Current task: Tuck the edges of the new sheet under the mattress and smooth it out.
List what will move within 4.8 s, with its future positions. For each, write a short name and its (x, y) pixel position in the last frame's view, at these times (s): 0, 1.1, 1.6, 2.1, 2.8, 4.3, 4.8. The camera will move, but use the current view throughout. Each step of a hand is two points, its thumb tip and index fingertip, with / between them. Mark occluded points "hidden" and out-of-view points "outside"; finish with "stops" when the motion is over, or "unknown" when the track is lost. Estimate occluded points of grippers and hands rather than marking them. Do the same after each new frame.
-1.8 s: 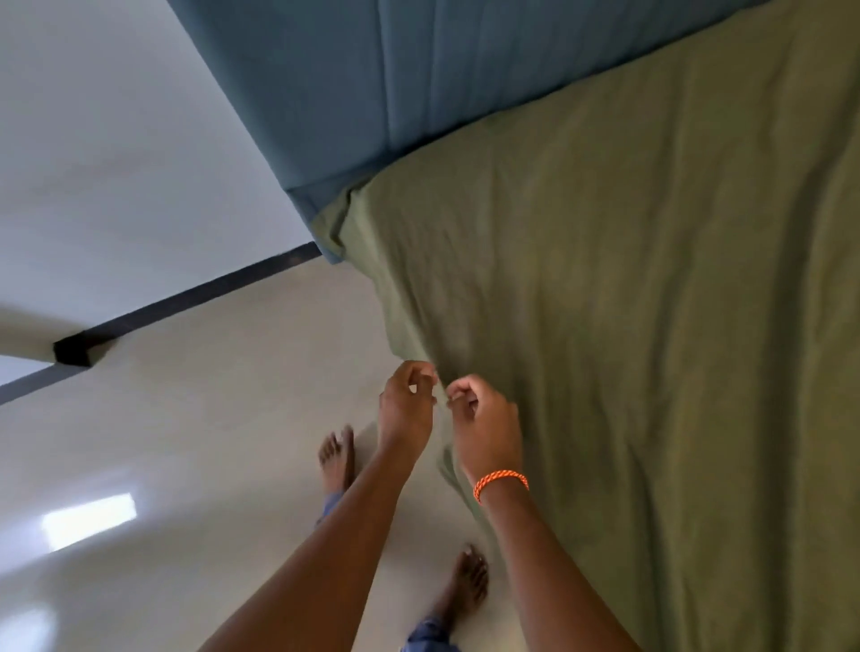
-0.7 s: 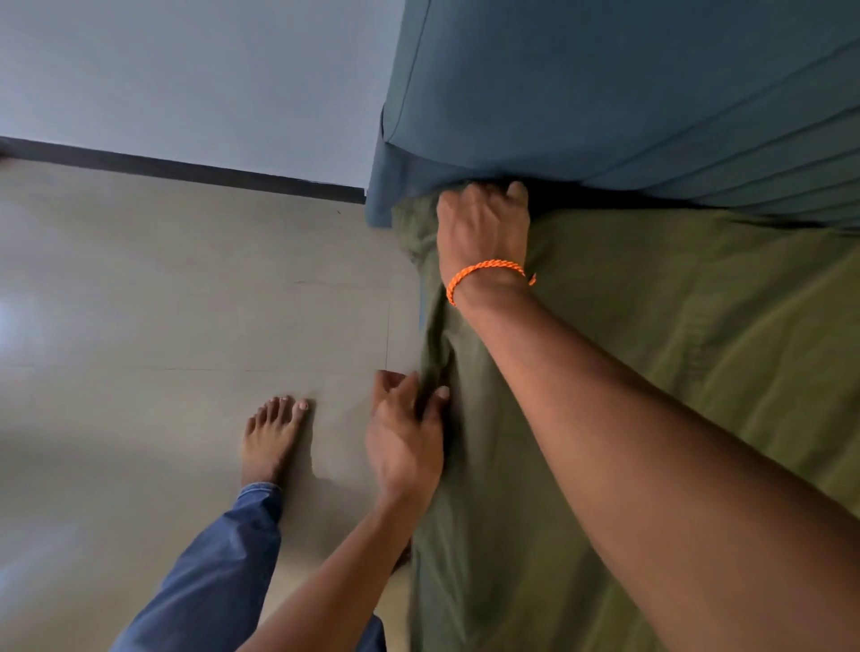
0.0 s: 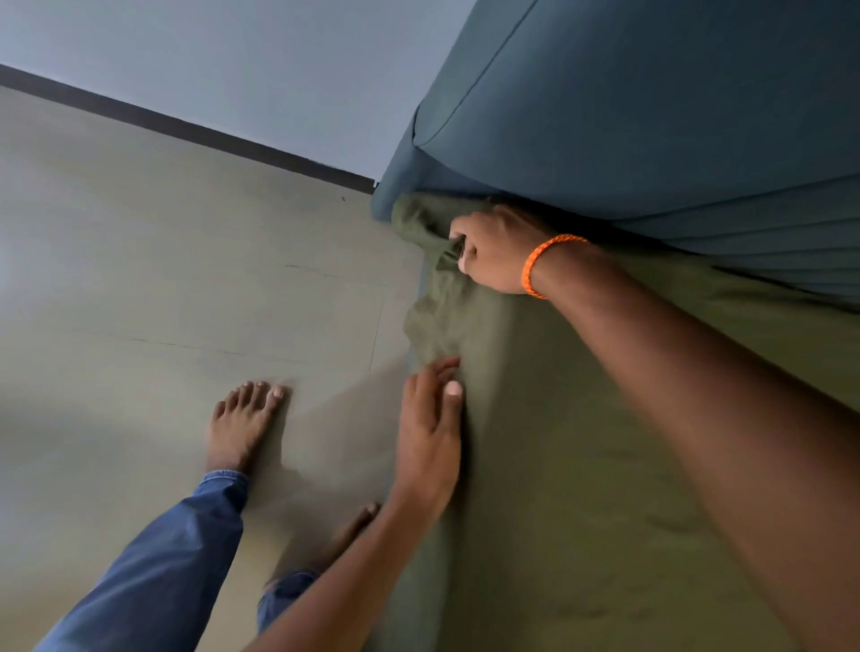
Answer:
olive green bed sheet: (591, 457) (575, 457) (684, 514) (702, 648) outside outside outside
left hand: (263, 433)/(261, 390) (261, 444)/(272, 393) (276, 422)/(277, 395) (411, 581)/(425, 534) outside (242, 629)/(250, 583) unknown
right hand: (468, 257)/(455, 242) (481, 241)/(494, 223) (497, 429)/(539, 381) (432, 603)/(487, 566) outside outside outside

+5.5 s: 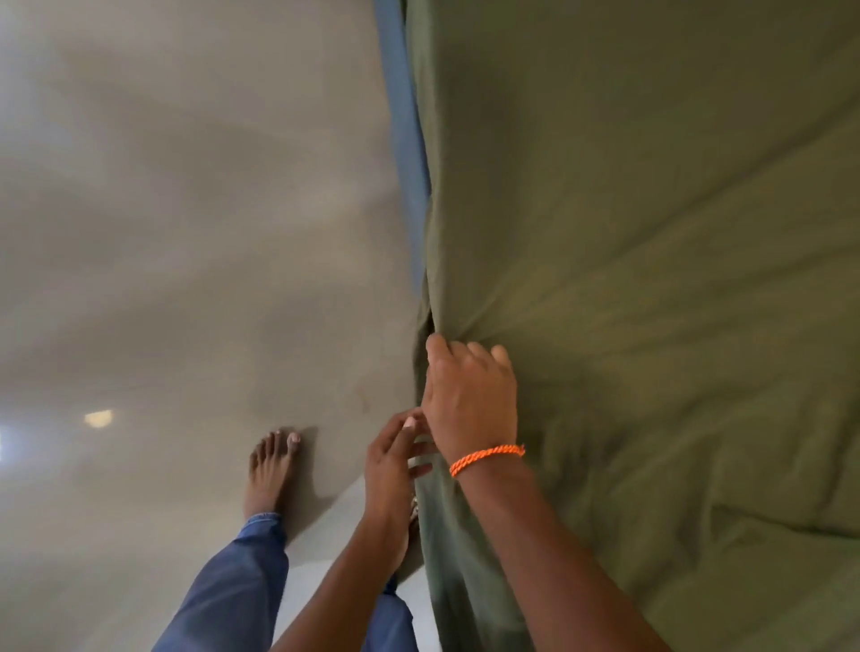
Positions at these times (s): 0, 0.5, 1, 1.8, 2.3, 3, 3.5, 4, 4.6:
olive green bed sheet: (645, 309) (608, 257) (585, 216) (623, 233) (635, 309) (667, 333) (698, 447) (727, 583) outside
left hand: (415, 423)/(438, 421) (311, 471)/(283, 415) unknown
right hand: (447, 375)/(437, 371) (432, 318)/(431, 306) (439, 302)/(436, 297) (466, 385)/(488, 383) (452, 407)/(455, 413) (436, 416)/(439, 416) (487, 539)/(475, 487) outside outside

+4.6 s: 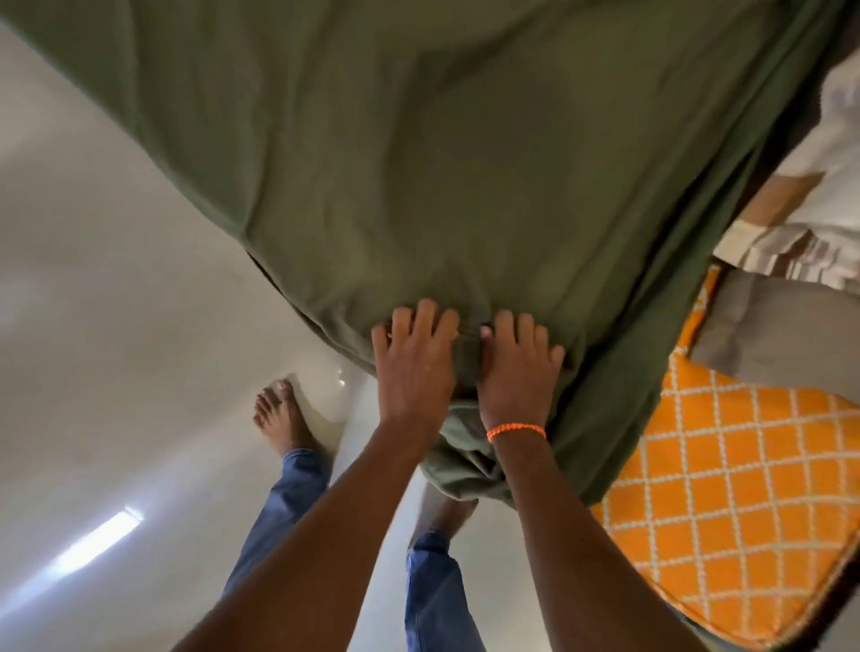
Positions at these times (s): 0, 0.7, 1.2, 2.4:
olive green bed sheet: (457, 175) (519, 215) (549, 226) (619, 294)
left hand: (439, 338)/(444, 329) (544, 408)/(541, 396) (531, 391)/(533, 406) (691, 573)/(668, 563)
right hand: (490, 331)/(500, 331) (662, 397)/(680, 405) (598, 350)/(543, 345) (756, 583)/(799, 577)

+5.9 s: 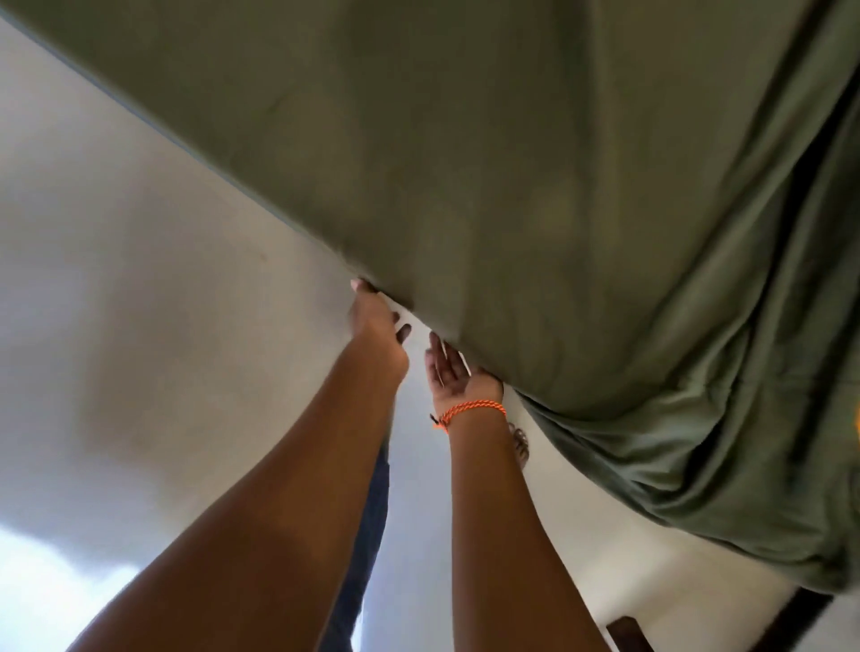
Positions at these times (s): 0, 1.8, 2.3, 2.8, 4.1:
olive green bed sheet: (564, 202) hidden hidden (767, 340) (824, 318)

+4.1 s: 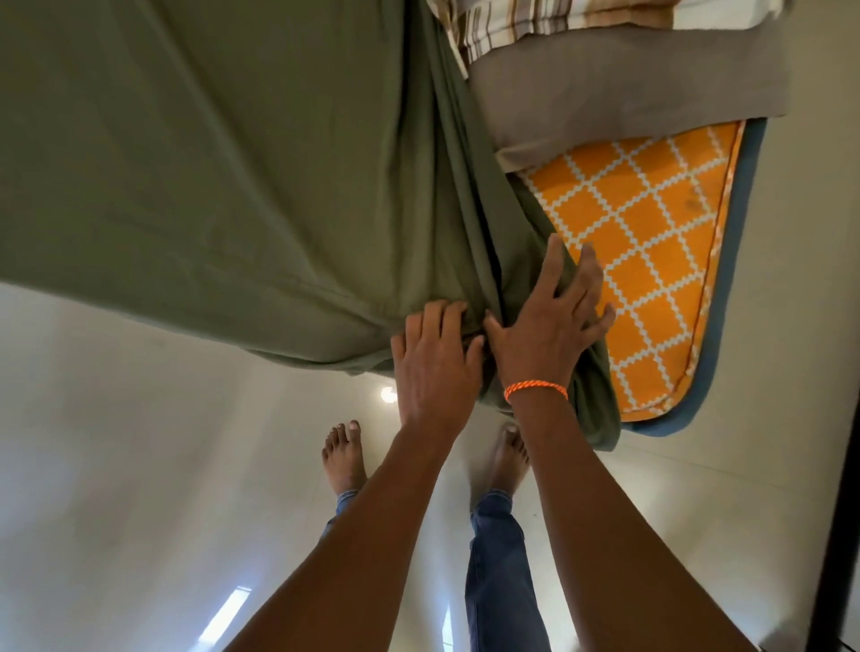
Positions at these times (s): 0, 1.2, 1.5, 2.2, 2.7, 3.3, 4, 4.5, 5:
olive green bed sheet: (282, 175) (275, 49) outside outside outside outside outside outside outside
left hand: (473, 337)/(457, 314) (499, 322)/(506, 330) (512, 315)/(506, 304) outside outside outside outside outside outside
right hand: (489, 316)/(561, 249) (515, 330)/(517, 307) (522, 323)/(512, 306) outside outside outside outside outside outside

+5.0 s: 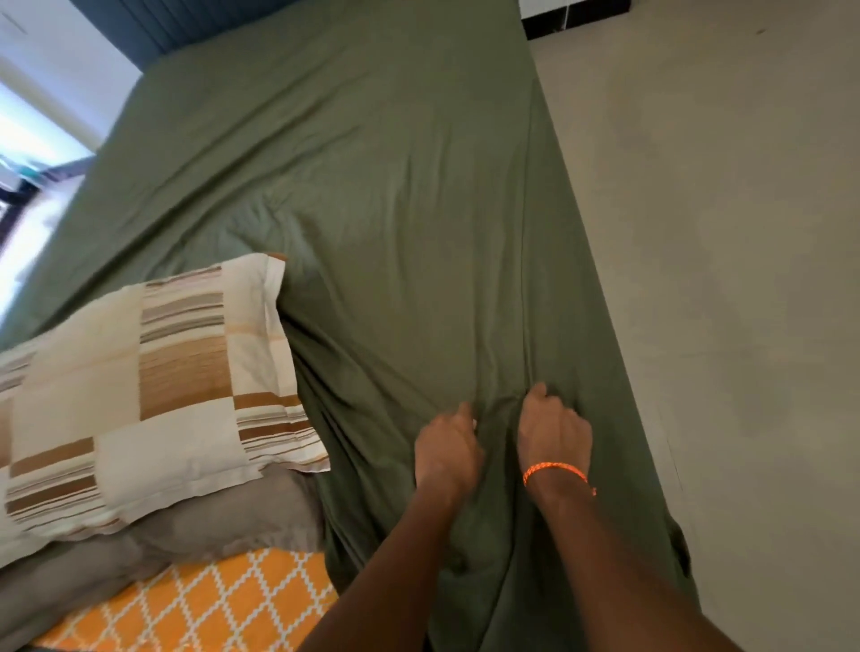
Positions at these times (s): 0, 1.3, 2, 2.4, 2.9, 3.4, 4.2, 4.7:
olive green bed sheet: (376, 215) (416, 196) (423, 224) (434, 216) (446, 249) (443, 239) (439, 243) (424, 250)
left hand: (468, 425)/(468, 420) (580, 474)/(554, 443) (568, 446)/(568, 453) (593, 492)/(610, 495) (595, 536)/(603, 527) (640, 555)/(641, 558) (612, 569)/(607, 553) (592, 489)/(587, 513)
right hand: (546, 408)/(542, 398) (652, 418)/(650, 428) (576, 416)/(613, 439) (642, 428)/(650, 459) (627, 430)/(638, 455) (648, 463)/(682, 518) (671, 447)/(661, 487) (685, 459)/(676, 471)

